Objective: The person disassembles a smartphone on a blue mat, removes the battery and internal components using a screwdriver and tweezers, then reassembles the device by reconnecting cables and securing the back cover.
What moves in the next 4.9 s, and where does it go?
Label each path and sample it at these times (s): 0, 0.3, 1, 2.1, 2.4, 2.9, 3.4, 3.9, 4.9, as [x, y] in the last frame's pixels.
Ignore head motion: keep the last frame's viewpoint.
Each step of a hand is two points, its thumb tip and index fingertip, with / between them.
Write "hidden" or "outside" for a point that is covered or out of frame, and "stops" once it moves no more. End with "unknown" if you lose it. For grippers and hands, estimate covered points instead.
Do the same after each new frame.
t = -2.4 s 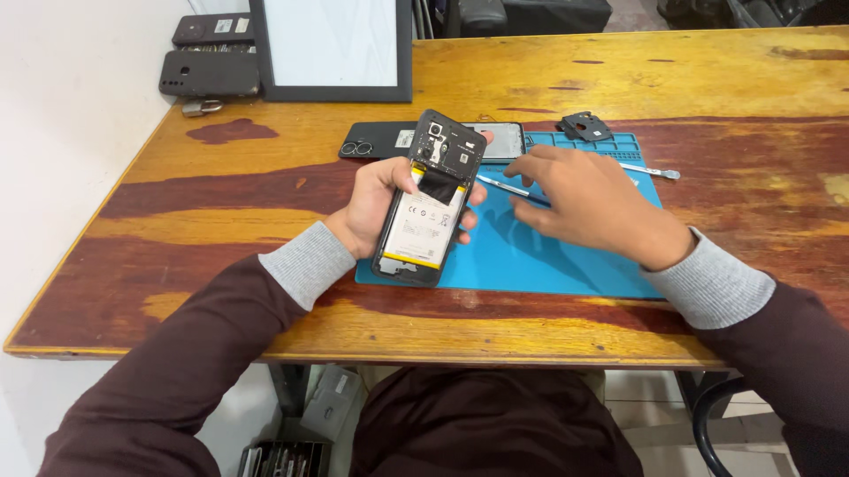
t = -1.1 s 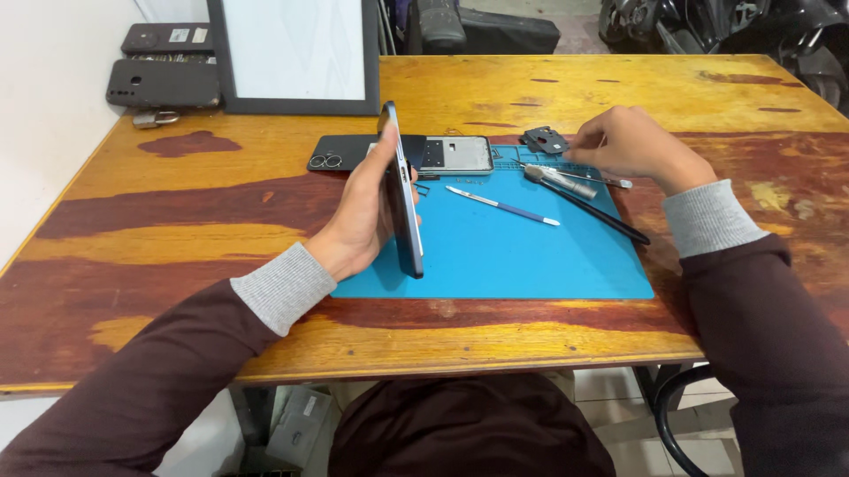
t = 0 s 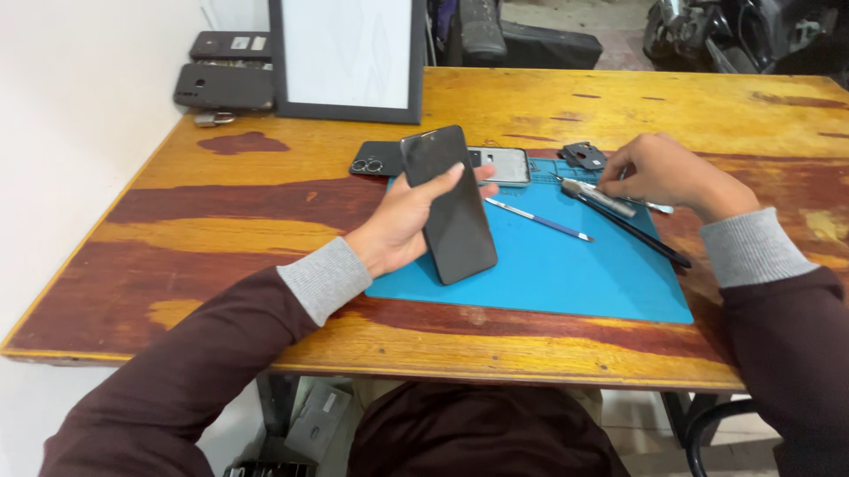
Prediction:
silver metal spudger: [629, 200] [624, 197] [568, 133] [522, 197] [530, 183] [510, 198] [509, 193] [510, 193] [504, 197]
left hand: [459, 167]/[472, 159] [445, 190]/[473, 168] [397, 124]/[485, 173] [394, 123]/[503, 183] [426, 140]/[478, 179] [433, 148]/[455, 179] [434, 151]/[457, 183] [435, 149]/[457, 182] [439, 158]/[460, 180]
right hand: [607, 191]/[603, 186] [611, 192]/[609, 188] [567, 146]/[547, 137] [523, 218]/[521, 189] [517, 197]/[515, 177] [500, 207]/[475, 171] [496, 207]/[477, 165] [497, 205]/[476, 163] [486, 212]/[471, 169]

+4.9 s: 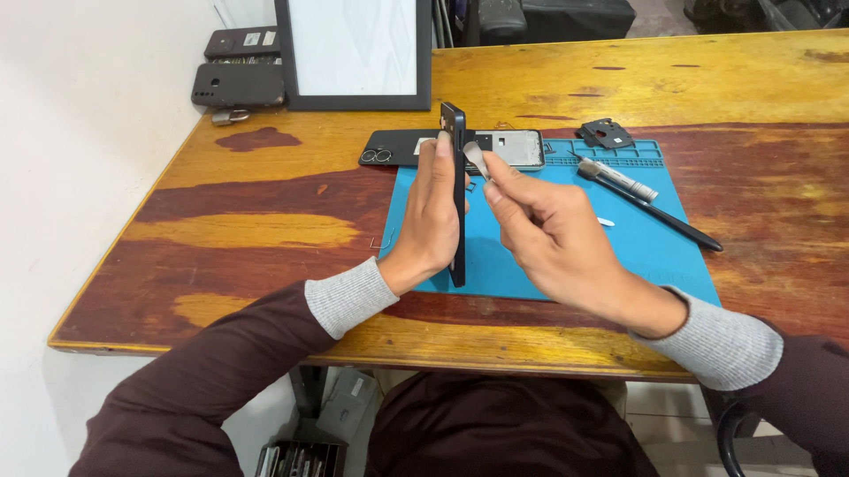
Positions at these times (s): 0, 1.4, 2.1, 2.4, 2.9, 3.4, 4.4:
opened smartphone with exposed battery: [456, 193] [464, 181] [459, 188] [456, 185] [438, 169] [445, 138] [427, 159]
silver metal spudger: [496, 187] [515, 178] [497, 197] [489, 205] [477, 218] [527, 174] hidden
left hand: [438, 144]/[464, 165] [433, 137]/[473, 159] [426, 142]/[475, 164] [423, 139]/[462, 183] [399, 129]/[443, 171] [447, 135]/[445, 117] [431, 120]/[433, 134]
right hand: [489, 200]/[472, 154] [485, 214]/[484, 123] [454, 301]/[494, 124] [451, 296]/[483, 153] [443, 270]/[477, 217] [493, 205]/[512, 179] [472, 249]/[465, 204]

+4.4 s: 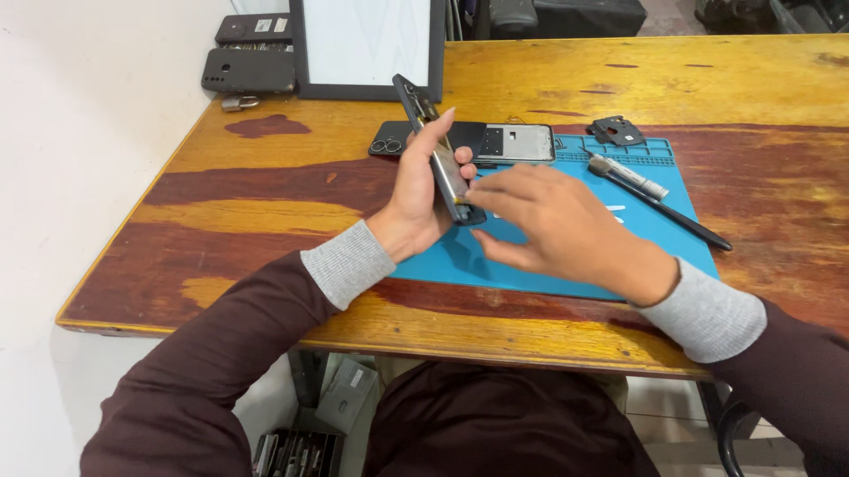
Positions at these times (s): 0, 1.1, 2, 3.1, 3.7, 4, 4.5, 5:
opened smartphone with exposed battery: [439, 152] [438, 170] [439, 160] [478, 159] [498, 175] [496, 175] [506, 182] [502, 181]
left hand: [444, 114]/[445, 129] [420, 113]/[457, 145] [437, 109]/[444, 128] [494, 157]/[463, 127] [538, 204]/[471, 116] [539, 204]/[470, 117] [546, 227]/[479, 121] [544, 240]/[478, 118]
right hand: [482, 242]/[476, 198] [488, 224]/[470, 178] [486, 233]/[483, 203] [508, 200]/[497, 183] [533, 172]/[520, 142] [531, 174]/[515, 151] [538, 180]/[520, 149] [535, 202]/[508, 147]

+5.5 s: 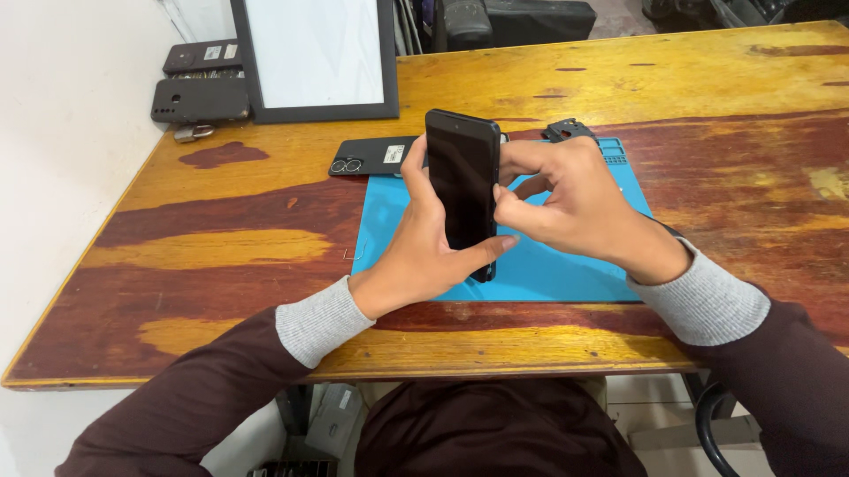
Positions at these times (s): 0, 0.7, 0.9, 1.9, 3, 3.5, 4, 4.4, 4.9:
opened smartphone with exposed battery: [466, 193] [467, 196] [470, 195] [474, 197] [481, 198] [498, 201] [488, 194] [418, 185] [433, 204]
left hand: [508, 243]/[433, 132] [509, 245]/[431, 136] [509, 247]/[435, 137] [512, 247]/[437, 138] [510, 254]/[450, 136] [515, 260]/[462, 138] [507, 253]/[461, 136] [415, 184]/[442, 148] [439, 194]/[465, 165]
right hand: [500, 192]/[477, 171] [501, 186]/[492, 177] [506, 182]/[515, 184] [502, 172]/[491, 127] [527, 140]/[503, 117] [504, 124]/[484, 130] [478, 106]/[490, 116] [425, 85]/[428, 115] [490, 123]/[472, 145]

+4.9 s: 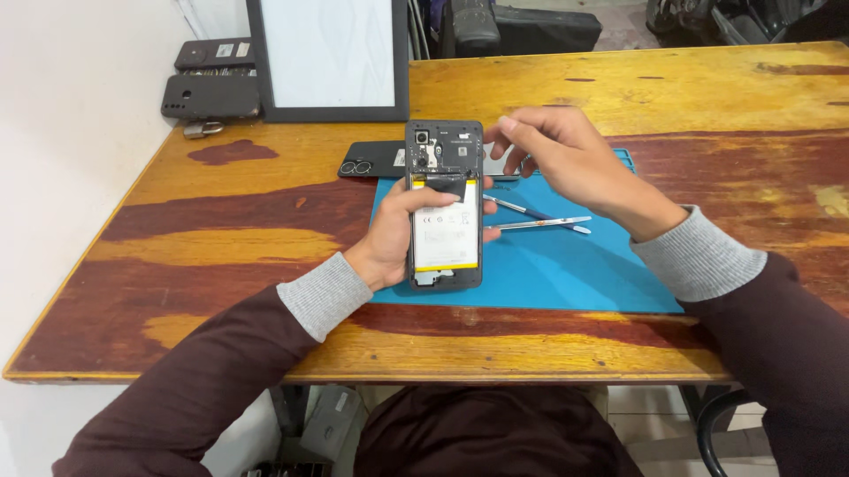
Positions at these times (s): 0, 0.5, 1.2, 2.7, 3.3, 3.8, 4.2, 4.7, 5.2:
opened smartphone with exposed battery: [444, 205] [460, 222] [473, 235] [430, 236] [421, 236] [417, 238] stops
silver precision screwdriver: [596, 185] [596, 185] [596, 185] [595, 181] [544, 154] [529, 191] [521, 202] [512, 195] [518, 198]
left hand: [451, 195]/[477, 167] [464, 232]/[500, 181] [485, 229]/[513, 196] [439, 232]/[471, 225] [423, 233]/[468, 228] [423, 233]/[465, 225] [424, 237]/[467, 178] [421, 237]/[472, 186] [423, 238]/[474, 190]
right hand: [504, 126]/[485, 147] [539, 102]/[544, 133] [587, 180]/[592, 166] [594, 176]/[613, 168] [553, 148]/[551, 167] [491, 206]/[514, 201] [484, 219]/[514, 206] [491, 228]/[504, 188] [485, 215]/[502, 198]

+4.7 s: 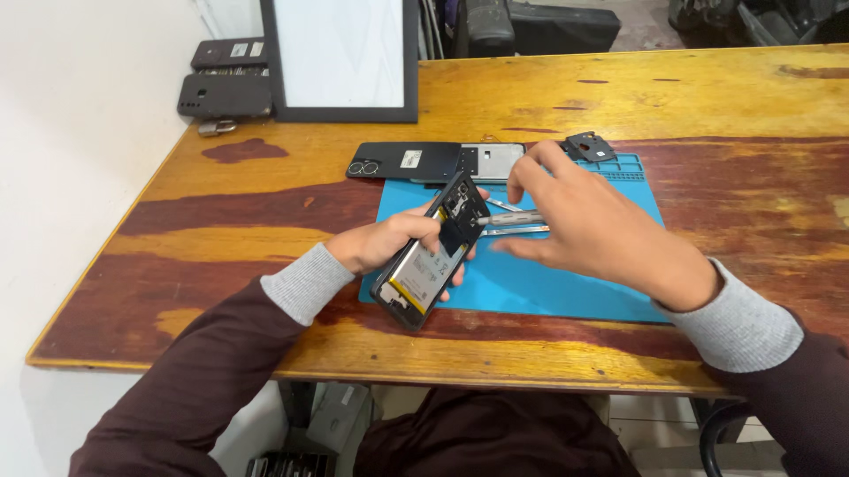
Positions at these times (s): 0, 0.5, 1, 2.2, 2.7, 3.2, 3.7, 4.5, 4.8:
opened smartphone with exposed battery: [431, 252] [429, 253] [431, 250] [436, 236] [444, 224] [449, 226] [451, 235] [451, 246] [404, 226]
silver precision screwdriver: [523, 217] [527, 220] [528, 219] [516, 213] [488, 208] [502, 189] [602, 129] [596, 139] hidden
black plastic phone midframe: hidden hidden hidden hidden [461, 204] [471, 189] [552, 150] [501, 164] [501, 164]
left hand: [431, 247]/[484, 196] [434, 248]/[486, 200] [444, 235]/[485, 201] [435, 159]/[484, 174] [427, 148]/[451, 159] [411, 150]/[454, 152] [434, 156]/[480, 187] [453, 163]/[493, 196] [422, 151]/[431, 178]
right hand: [502, 241]/[516, 201] [496, 228]/[513, 210] [491, 233]/[508, 199] [497, 221]/[521, 218] [447, 285]/[499, 230] [457, 259]/[508, 216] [565, 209]/[606, 147] [580, 143]/[598, 145] [596, 170]/[618, 160]

